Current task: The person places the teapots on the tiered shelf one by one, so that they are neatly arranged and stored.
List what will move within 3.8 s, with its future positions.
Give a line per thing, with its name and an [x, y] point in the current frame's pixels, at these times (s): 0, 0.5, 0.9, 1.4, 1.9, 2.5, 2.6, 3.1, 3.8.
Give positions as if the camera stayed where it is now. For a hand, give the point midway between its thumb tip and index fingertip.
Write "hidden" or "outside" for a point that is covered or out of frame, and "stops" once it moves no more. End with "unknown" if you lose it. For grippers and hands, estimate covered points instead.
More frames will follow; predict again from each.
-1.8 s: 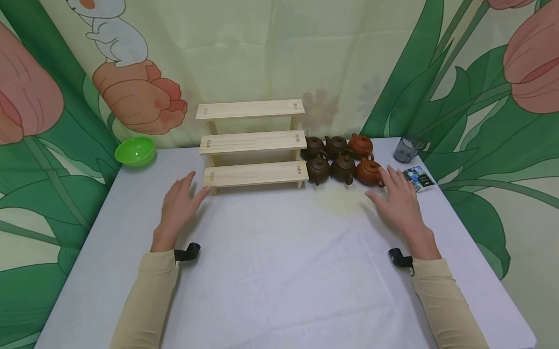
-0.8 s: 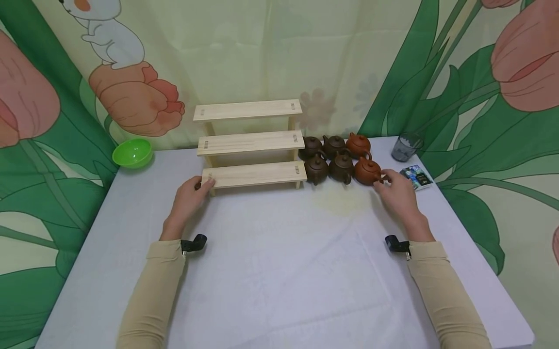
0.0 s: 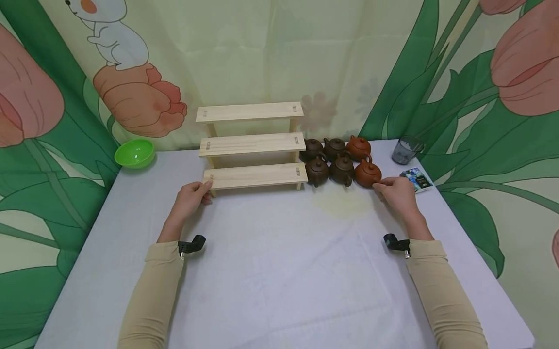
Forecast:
small reddish clay teapot: [367, 174] [368, 173] [368, 164] [355, 147] [336, 132] [312, 111] [306, 108] [279, 101] [250, 101]
right hand: [380, 185] [385, 179] [385, 171] [374, 152] [357, 134] [331, 114] [326, 111] [297, 105] [266, 105]

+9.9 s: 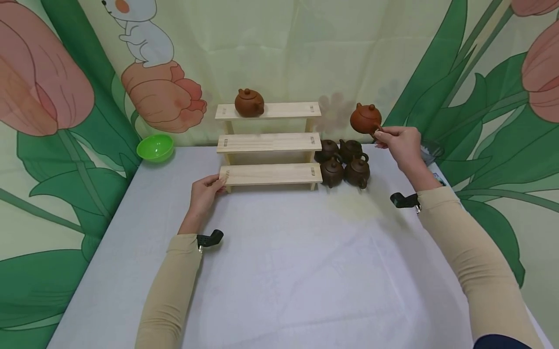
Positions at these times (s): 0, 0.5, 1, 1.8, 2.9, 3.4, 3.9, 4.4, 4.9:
round reddish clay teapot: [365, 119] [352, 106] [330, 102] [294, 100] [283, 100] stops
right hand: [381, 129] [368, 115] [346, 110] [306, 110] [296, 112] [317, 122] [342, 145] [371, 163] [371, 178]

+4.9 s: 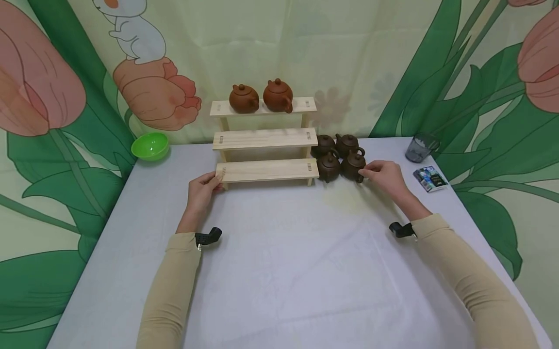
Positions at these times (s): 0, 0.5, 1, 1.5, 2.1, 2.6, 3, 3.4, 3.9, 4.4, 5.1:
dark brown clay teapot: [353, 166] [353, 166] [354, 166] [356, 153] [342, 138] [305, 133] [285, 133] [265, 134] [251, 132] stops
right hand: [366, 171] [362, 178] [367, 175] [370, 162] [356, 146] [320, 142] [299, 144] [279, 144] [265, 140] [275, 136] [329, 138]

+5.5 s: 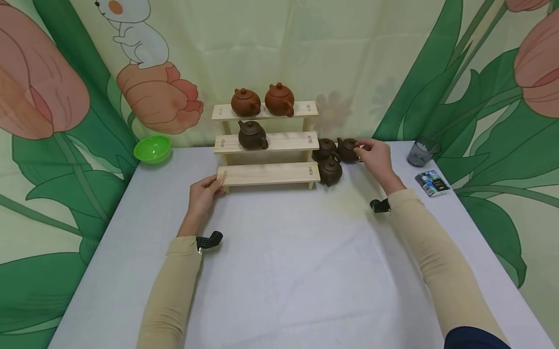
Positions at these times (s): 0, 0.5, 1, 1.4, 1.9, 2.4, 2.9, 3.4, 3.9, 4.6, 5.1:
dark brown clay teapot: [348, 150] [349, 150] [350, 150] [350, 151] [346, 142] [338, 128] [311, 134] [293, 136] [282, 135] stops
right hand: [359, 146] [366, 153] [363, 158] [362, 159] [360, 149] [353, 136] [328, 140] [309, 143] [297, 142] [301, 142] [323, 152]

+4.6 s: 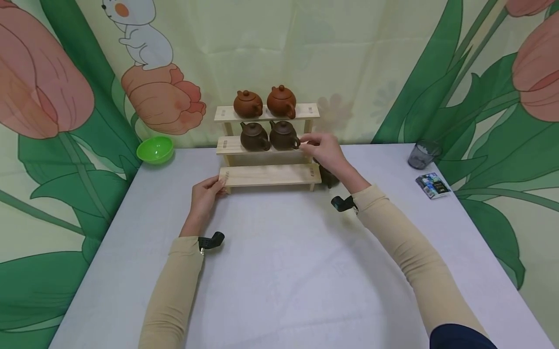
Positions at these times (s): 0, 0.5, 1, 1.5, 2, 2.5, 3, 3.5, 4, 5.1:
squat dark brown clay teapot: [328, 175] [328, 175] [328, 175] [328, 175] [330, 171] [330, 173] [332, 173] [329, 167] [305, 173] [265, 171]
right hand: [303, 143] [324, 153] [334, 177] [334, 185] [332, 185] [336, 183] [346, 180] [343, 176] [320, 180] [279, 178]

